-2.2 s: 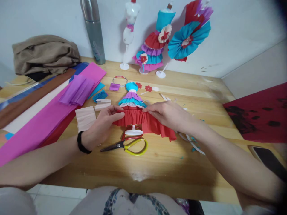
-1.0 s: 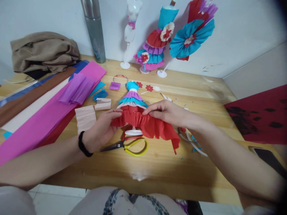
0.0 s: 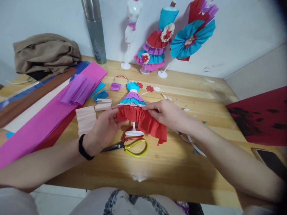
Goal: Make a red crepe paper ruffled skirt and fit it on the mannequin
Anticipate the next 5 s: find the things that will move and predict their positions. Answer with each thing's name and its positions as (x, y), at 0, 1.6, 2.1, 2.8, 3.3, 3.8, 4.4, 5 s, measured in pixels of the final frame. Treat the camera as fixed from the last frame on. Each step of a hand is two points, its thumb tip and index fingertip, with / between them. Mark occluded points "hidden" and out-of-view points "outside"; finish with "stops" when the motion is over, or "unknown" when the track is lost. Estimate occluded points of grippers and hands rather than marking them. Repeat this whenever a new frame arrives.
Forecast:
left hand: (122, 111)/(127, 107) (120, 111)/(128, 108) (121, 110)/(126, 108) (118, 110)/(123, 106) (117, 110)/(122, 109) (118, 111)/(121, 107) (120, 111)/(122, 108) (123, 113)/(122, 110)

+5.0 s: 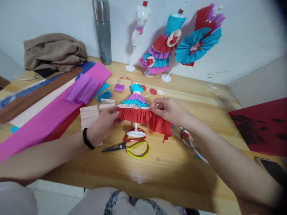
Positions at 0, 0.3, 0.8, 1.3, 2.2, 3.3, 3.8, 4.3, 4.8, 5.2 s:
red crepe paper ruffle: (144, 118) (144, 118) (144, 118) (145, 118) (146, 119) (148, 110) (146, 118) stops
left hand: (126, 114)/(126, 111) (120, 110)/(123, 109) (113, 116)/(117, 115) (121, 121)/(127, 123) (124, 119)/(128, 116) (115, 106)/(123, 105) (120, 112)/(124, 112) (119, 115)/(123, 115) (126, 125)/(131, 125) (132, 118)/(135, 126)
right hand: (152, 111)/(153, 112) (152, 111)/(153, 112) (152, 110)/(154, 112) (152, 110)/(154, 112) (151, 112)/(153, 114) (151, 99)/(152, 101) (150, 110)/(153, 111) stops

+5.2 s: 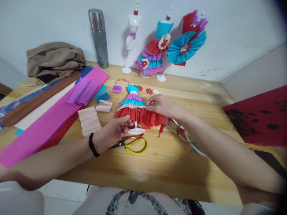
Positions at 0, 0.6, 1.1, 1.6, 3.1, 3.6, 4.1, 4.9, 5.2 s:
red crepe paper ruffle: (141, 117) (143, 115) (144, 115) (144, 117) (147, 113) (146, 109) (145, 113) (144, 116) (145, 116)
left hand: (129, 116)/(132, 123) (126, 111)/(129, 116) (127, 114)/(127, 117) (130, 113)/(130, 117) (125, 105)/(130, 111) (125, 107)/(132, 107) (124, 112)/(127, 111) (119, 107)/(123, 109) (124, 109)/(127, 110)
right hand: (145, 108)/(148, 109) (146, 107)/(149, 108) (146, 108)/(149, 108) (144, 110)/(148, 109) (147, 105)/(149, 106) (146, 101)/(148, 102) (145, 105)/(148, 105) (144, 109)/(146, 108) (144, 108)/(146, 108)

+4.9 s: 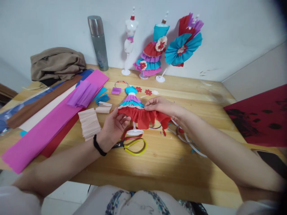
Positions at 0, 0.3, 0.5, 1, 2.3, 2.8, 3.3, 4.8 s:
left hand: (118, 109)/(122, 111) (123, 111)/(126, 111) (127, 109)/(128, 111) (127, 107)/(128, 109) (129, 108)/(130, 107) (132, 109)/(133, 108) unknown
right hand: (143, 110)/(145, 109) (142, 110)/(145, 109) (142, 109)/(145, 108) (143, 108)/(147, 108) (147, 105)/(145, 100) (147, 108)/(147, 106) (147, 107)/(151, 109) (150, 113)/(154, 118)

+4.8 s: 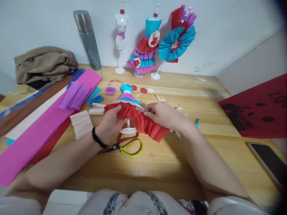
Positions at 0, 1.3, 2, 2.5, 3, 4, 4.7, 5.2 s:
red crepe paper ruffle: (137, 118) (135, 120) (134, 118) (139, 115) (138, 114) (140, 113) (139, 114) (142, 115)
left hand: (122, 106)/(124, 104) (121, 105)/(123, 103) (123, 105)/(128, 104) (120, 102)/(125, 103) (123, 112)/(121, 109) (133, 114)/(128, 109) (132, 117)/(128, 114) (131, 124)/(133, 124)
right hand: (145, 112)/(149, 117) (138, 114)/(138, 117) (138, 111)/(134, 111) (139, 109)/(137, 108) (141, 108)/(136, 109) (142, 106)/(139, 107) (143, 109)/(139, 110) (143, 107)/(142, 110)

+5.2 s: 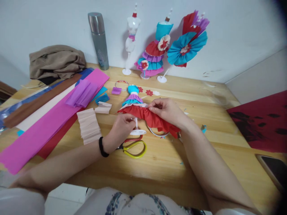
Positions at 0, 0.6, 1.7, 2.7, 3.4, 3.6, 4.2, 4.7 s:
red crepe paper ruffle: (147, 117) (145, 119) (147, 126) (150, 118) (148, 125) (149, 129) (149, 125) (150, 126)
left hand: (136, 125)/(138, 125) (118, 109)/(117, 111) (124, 117)/(120, 116) (124, 114)/(118, 114) (121, 117)/(118, 116) (123, 123)/(128, 118) (120, 116)/(123, 113) (123, 114)/(123, 121)
right hand: (149, 109)/(147, 112) (146, 111)/(147, 114) (148, 118)/(153, 123) (148, 110)/(151, 113) (145, 117)/(142, 116) (143, 119)/(136, 111) (145, 118)/(144, 117) (147, 117)/(149, 116)

